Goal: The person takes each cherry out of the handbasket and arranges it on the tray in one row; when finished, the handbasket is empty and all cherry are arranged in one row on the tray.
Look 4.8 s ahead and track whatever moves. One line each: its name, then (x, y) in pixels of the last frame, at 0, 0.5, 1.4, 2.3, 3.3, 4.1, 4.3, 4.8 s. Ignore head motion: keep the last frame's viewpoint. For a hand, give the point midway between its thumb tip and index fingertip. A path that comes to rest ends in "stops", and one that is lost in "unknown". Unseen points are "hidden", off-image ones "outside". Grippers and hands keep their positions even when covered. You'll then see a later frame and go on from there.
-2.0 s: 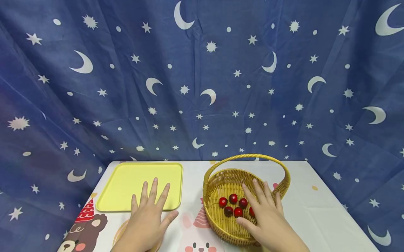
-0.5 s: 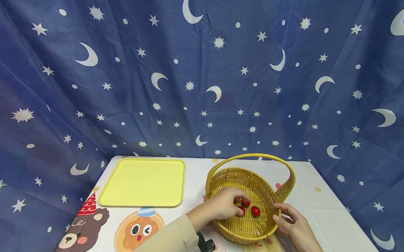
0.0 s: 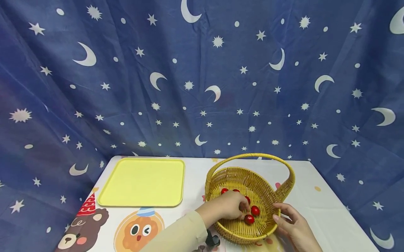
red cherry: (249, 220) (249, 223) (211, 207) (175, 186) hidden (174, 188) stops
left hand: (246, 216) (249, 225) (214, 207) (177, 187) (199, 191) (239, 214) (238, 216) (244, 212)

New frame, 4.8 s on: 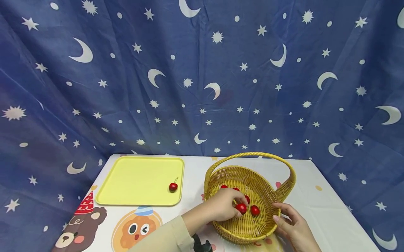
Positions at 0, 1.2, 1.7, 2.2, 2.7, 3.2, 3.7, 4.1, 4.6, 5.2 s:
red cherry: (241, 208) (160, 184) stops
red cherry: (255, 210) (255, 210) (255, 210) (255, 210) (255, 210) (255, 210) (255, 211) (252, 222) (254, 230) (246, 217)
left hand: (243, 212) (162, 184) (163, 186) (164, 185) (191, 186) (246, 207) (255, 213) (252, 222) (254, 230) (248, 222)

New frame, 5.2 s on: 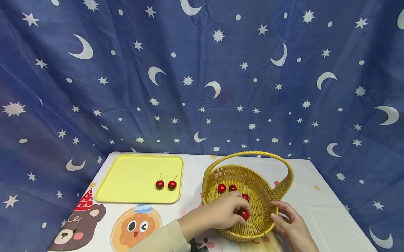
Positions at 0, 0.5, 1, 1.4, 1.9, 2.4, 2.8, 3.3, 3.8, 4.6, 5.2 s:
red cherry: (244, 215) (181, 197) (148, 182) stops
red cherry: (245, 197) (245, 197) (245, 197) (245, 197) (245, 197) (245, 197) (245, 197) (245, 197) (241, 201) (227, 204) (147, 190)
left hand: (247, 220) (186, 198) (151, 182) (152, 186) (152, 185) (153, 179) (204, 194) (243, 196) (245, 207) (230, 208) (151, 192)

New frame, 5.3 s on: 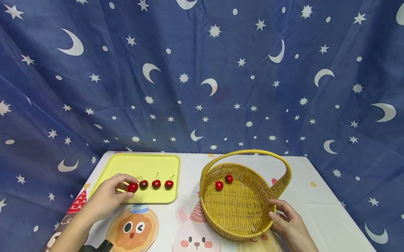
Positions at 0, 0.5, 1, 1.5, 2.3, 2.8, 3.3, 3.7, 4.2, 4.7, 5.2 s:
red cherry: (219, 185) (219, 185) (219, 185) (219, 185) hidden hidden (229, 194) (237, 195) (181, 188) (121, 177) (118, 183)
left hand: (137, 189) (132, 183) (134, 184) (135, 180) (232, 200) (232, 186) (229, 197) (242, 198) (188, 188) (126, 176) (121, 182)

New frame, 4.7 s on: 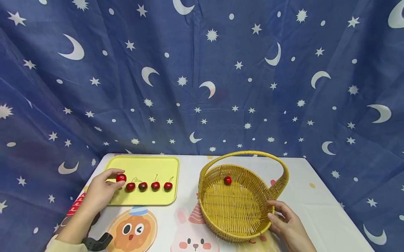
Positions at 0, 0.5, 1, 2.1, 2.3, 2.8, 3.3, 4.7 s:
red cherry: (227, 181) (227, 181) (227, 181) (227, 181) (227, 181) (233, 183) (236, 189) (157, 189)
left hand: (125, 177) (120, 184) (120, 183) (226, 198) (234, 189) (234, 186) (239, 192) (162, 188)

